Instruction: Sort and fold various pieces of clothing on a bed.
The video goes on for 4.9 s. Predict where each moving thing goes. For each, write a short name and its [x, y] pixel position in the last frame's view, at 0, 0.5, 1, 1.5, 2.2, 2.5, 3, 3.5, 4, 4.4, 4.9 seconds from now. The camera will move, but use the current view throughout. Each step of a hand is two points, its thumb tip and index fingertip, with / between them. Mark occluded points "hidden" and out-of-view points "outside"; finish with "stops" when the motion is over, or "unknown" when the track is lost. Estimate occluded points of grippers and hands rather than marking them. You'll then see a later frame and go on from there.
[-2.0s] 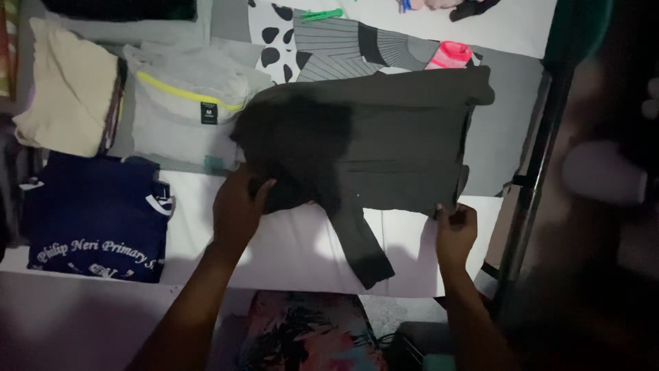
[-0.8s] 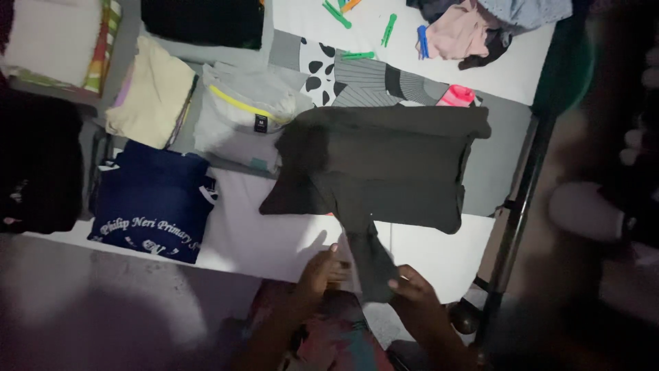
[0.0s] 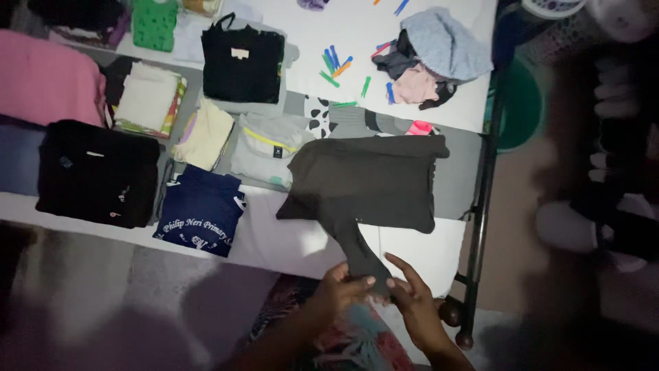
dark grey long-sleeved shirt: [362, 181] [379, 193] [386, 199] [384, 205] [382, 202] [379, 202] [382, 198] [366, 181] [355, 167] stops
left hand: [372, 279]/[372, 272] [373, 252]/[370, 250] [372, 252]/[373, 254] [376, 256]/[369, 253] [403, 304]/[380, 301] [380, 281]/[382, 279] [389, 283]/[384, 272] [311, 208]/[314, 218] [310, 195]/[294, 179] [304, 194]/[295, 187] [302, 197]/[294, 196]
right hand: [386, 278]/[384, 259] [385, 267]/[380, 251] [389, 267]/[390, 266] [393, 267]/[398, 266] [401, 282]/[405, 277] [409, 272]/[418, 273] [387, 289]/[383, 270] [393, 212]/[395, 207] [384, 86]/[385, 83] [384, 68]/[388, 69] [392, 75]/[395, 71]

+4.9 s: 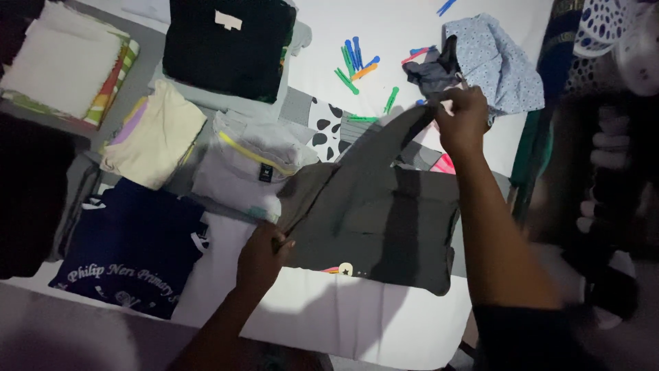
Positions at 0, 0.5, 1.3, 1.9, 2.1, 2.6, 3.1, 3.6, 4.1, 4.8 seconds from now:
dark grey long-sleeved shirt: [367, 222] [376, 223] [373, 220] [370, 215] [366, 215] [363, 240] [373, 240] [365, 235] stops
left hand: [292, 244]/[280, 241] [287, 255]/[282, 246] [302, 265]/[301, 253] [343, 276]/[341, 230] [310, 264]/[323, 228] [287, 277]/[310, 250] [322, 196]/[325, 167] [316, 158]/[310, 162] [315, 162]/[313, 162] [316, 162]/[315, 164]
right hand: [436, 107]/[441, 102] [489, 270]/[479, 268] [453, 284]/[464, 281] [401, 265]/[436, 241] [399, 284]/[433, 248] [435, 303]/[431, 270] [454, 232]/[470, 211] [464, 220]/[462, 215] [465, 213]/[470, 214] [487, 215]/[472, 213]

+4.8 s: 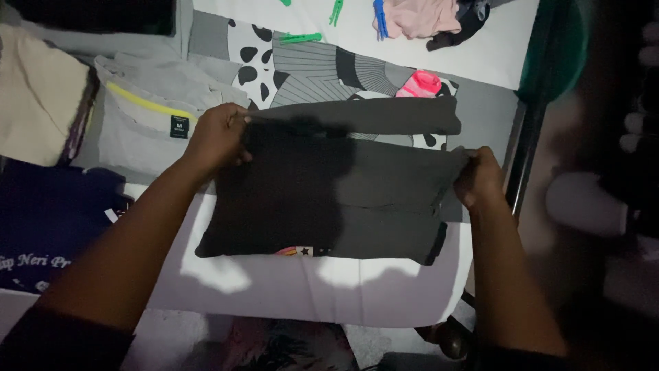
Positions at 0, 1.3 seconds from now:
dark grey long-sleeved shirt: [332, 194] [326, 219]
left hand: [247, 117]/[251, 121] [233, 208]/[240, 202]
right hand: [475, 149]/[459, 150] [442, 234]/[443, 234]

